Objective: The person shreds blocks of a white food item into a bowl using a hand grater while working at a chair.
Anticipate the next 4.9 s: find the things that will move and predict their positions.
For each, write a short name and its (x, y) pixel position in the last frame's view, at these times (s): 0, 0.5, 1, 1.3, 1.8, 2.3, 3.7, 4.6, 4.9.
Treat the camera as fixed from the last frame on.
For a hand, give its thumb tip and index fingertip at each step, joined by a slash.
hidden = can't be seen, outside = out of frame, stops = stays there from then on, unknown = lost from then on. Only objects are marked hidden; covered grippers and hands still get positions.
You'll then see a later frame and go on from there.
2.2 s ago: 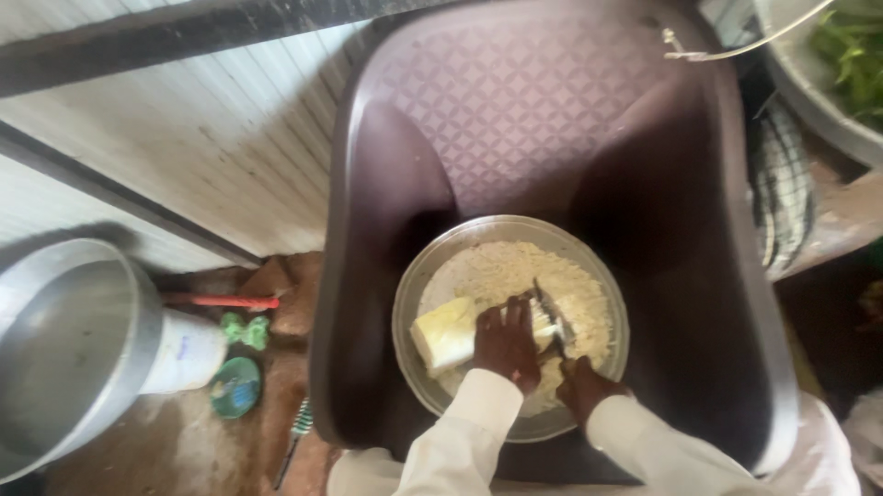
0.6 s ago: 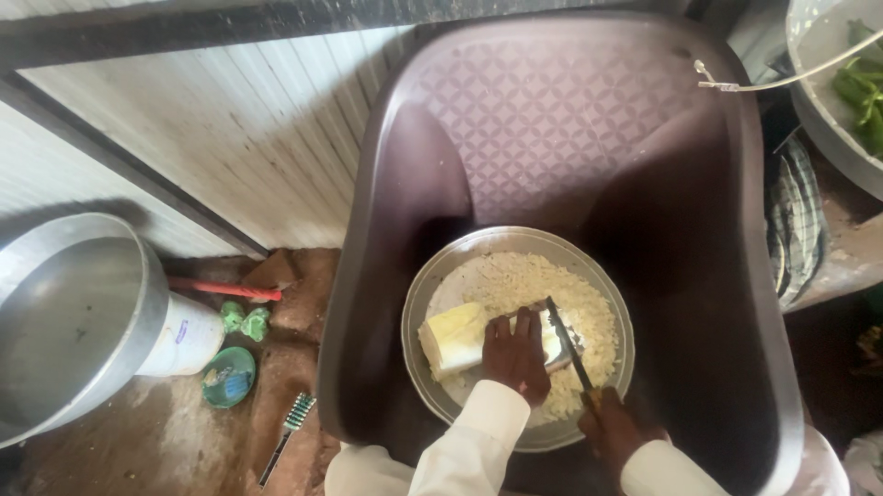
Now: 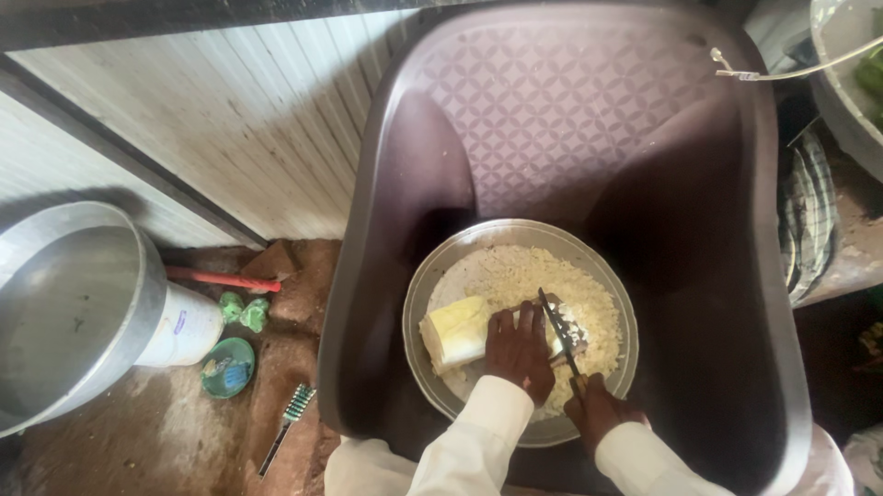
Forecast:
kitchen knife: (563, 342) (566, 349) (565, 352) (569, 347) (561, 346) (566, 352) (587, 357) (551, 334) (569, 363)
right hand: (568, 404)/(587, 401) (593, 380)/(595, 409) (572, 413)/(585, 412) (575, 402)/(581, 390) (568, 403)/(581, 401) (570, 389)/(570, 399) (599, 421)/(608, 412) (561, 393)/(574, 388) (580, 419)/(595, 406)

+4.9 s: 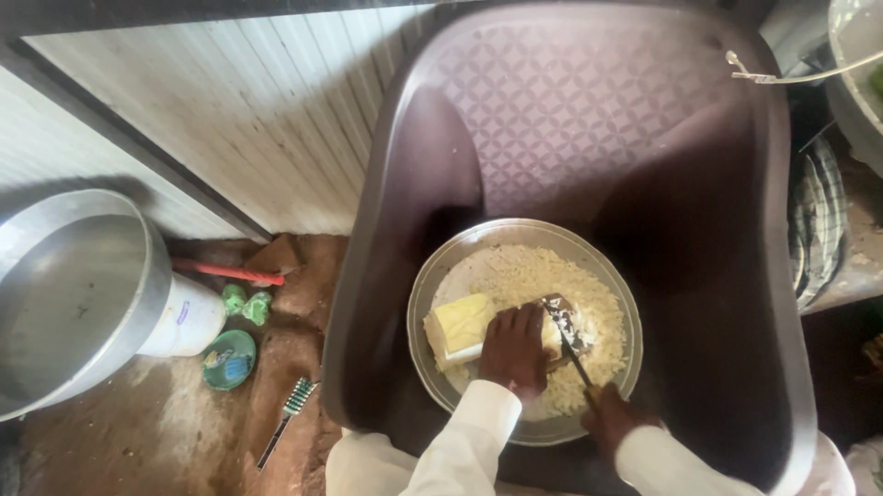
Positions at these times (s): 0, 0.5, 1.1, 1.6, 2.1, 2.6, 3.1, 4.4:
kitchen knife: (574, 358) (568, 348) (553, 337) (566, 347) (556, 342) (563, 359) (564, 348) (556, 346)
right hand: (584, 414)/(599, 402) (576, 410)/(585, 402) (569, 386)/(581, 383) (572, 407)/(582, 410) (561, 406)/(578, 401) (571, 404)/(573, 398) (576, 412)/(580, 413) (560, 408)/(578, 405)

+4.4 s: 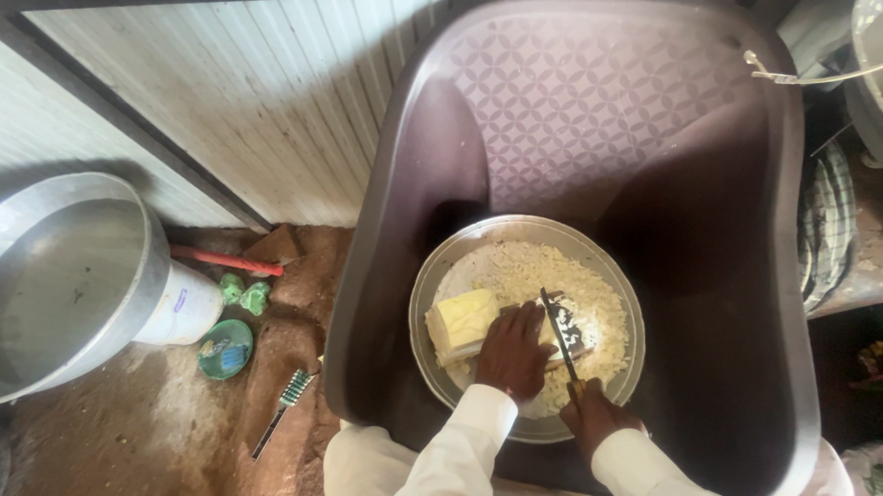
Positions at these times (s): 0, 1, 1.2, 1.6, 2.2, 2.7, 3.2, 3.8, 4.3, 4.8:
left hand: (551, 346)/(539, 313) (547, 361)/(536, 305) (547, 358)/(531, 296) (548, 356)/(537, 308) (542, 359)/(530, 310) (541, 359)/(533, 313) (543, 356)/(530, 309) (537, 362)/(527, 310) (541, 355)/(533, 305) (549, 351)/(536, 310)
right hand: (566, 409)/(584, 406) (568, 409)/(589, 404) (570, 407)/(585, 405) (566, 409)/(587, 401) (569, 394)/(588, 379) (602, 387)/(588, 401) (562, 398)/(581, 396) (573, 395)/(583, 393) (580, 413)/(583, 409) (565, 414)/(585, 404)

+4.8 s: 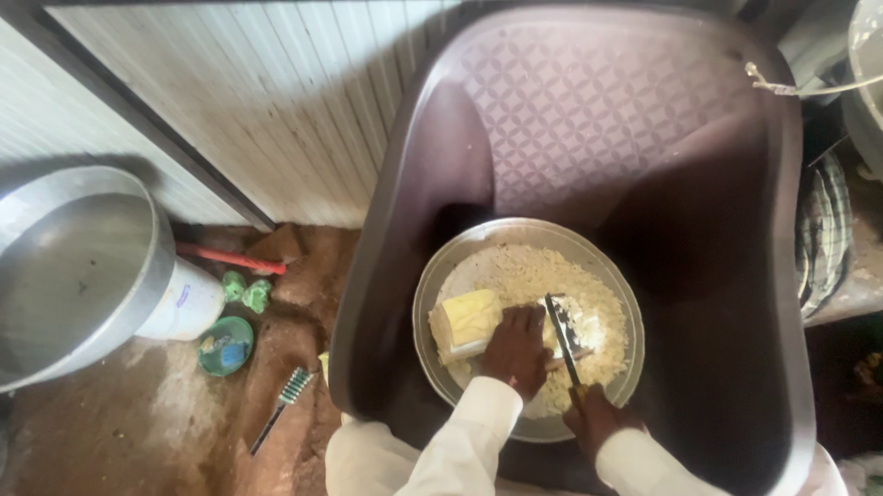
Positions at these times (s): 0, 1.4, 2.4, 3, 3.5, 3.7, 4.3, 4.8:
kitchen knife: (566, 349) (564, 356) (576, 361) (562, 349) (548, 325) (557, 348) (572, 352) (564, 344)
left hand: (552, 353)/(539, 311) (546, 356)/(539, 326) (541, 349)/(535, 313) (537, 352)/(538, 310) (532, 346)/(540, 308) (536, 346)/(534, 310) (544, 347)/(540, 308) (542, 339)/(543, 313)
right hand: (567, 415)/(586, 406) (569, 421)/(587, 412) (603, 404)/(598, 415) (568, 412)/(575, 408) (558, 381)/(562, 384) (577, 405)/(585, 405) (582, 418)/(586, 414) (572, 405)/(580, 403)

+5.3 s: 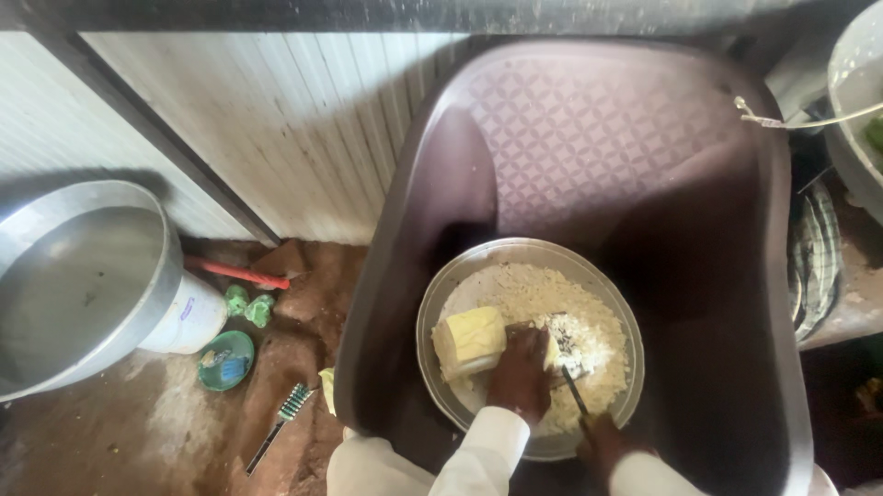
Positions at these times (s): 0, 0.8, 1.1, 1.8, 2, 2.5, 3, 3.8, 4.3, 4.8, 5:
kitchen knife: (570, 382) (564, 364) (560, 354) (583, 376) (570, 366) (561, 361) (563, 376) (561, 363) (549, 347) (557, 373) (573, 373)
left hand: (549, 362)/(542, 324) (538, 363)/(538, 327) (537, 363)/(542, 329) (535, 361)/(537, 327) (533, 360)/(535, 326) (531, 365)/(537, 327) (532, 363)/(537, 329) (535, 360)/(536, 333) (534, 361)/(536, 329) (531, 366)/(534, 334) (526, 360)/(528, 325)
right hand: (585, 445)/(584, 423) (576, 420)/(573, 420) (569, 414)/(580, 416) (597, 447)/(601, 443) (582, 429)/(579, 424) (565, 424)/(569, 401) (578, 431)/(588, 417) (570, 422)/(578, 416) (559, 411)/(581, 400) (571, 442)/(588, 425) (588, 426)/(592, 427)

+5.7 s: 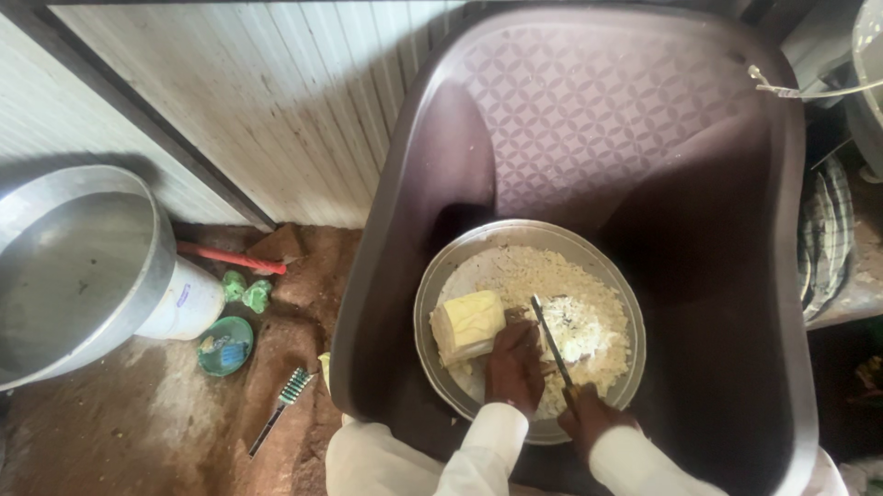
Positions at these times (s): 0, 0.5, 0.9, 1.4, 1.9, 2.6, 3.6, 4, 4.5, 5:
kitchen knife: (555, 351) (559, 367) (574, 366) (557, 358) (557, 365) (559, 355) (569, 368) (557, 352) (547, 343) (565, 372)
left hand: (531, 351)/(538, 333) (531, 353)/(535, 333) (529, 333)/(530, 325) (524, 341)/(527, 328) stops
right hand: (562, 415)/(582, 405) (575, 423)/(589, 408) (590, 432)/(590, 416) (565, 419)/(574, 414) (568, 425)/(583, 411) (572, 416)/(583, 413) (600, 413)/(592, 425) (569, 412)/(582, 411) (560, 405)/(578, 393) (597, 411)/(595, 424)

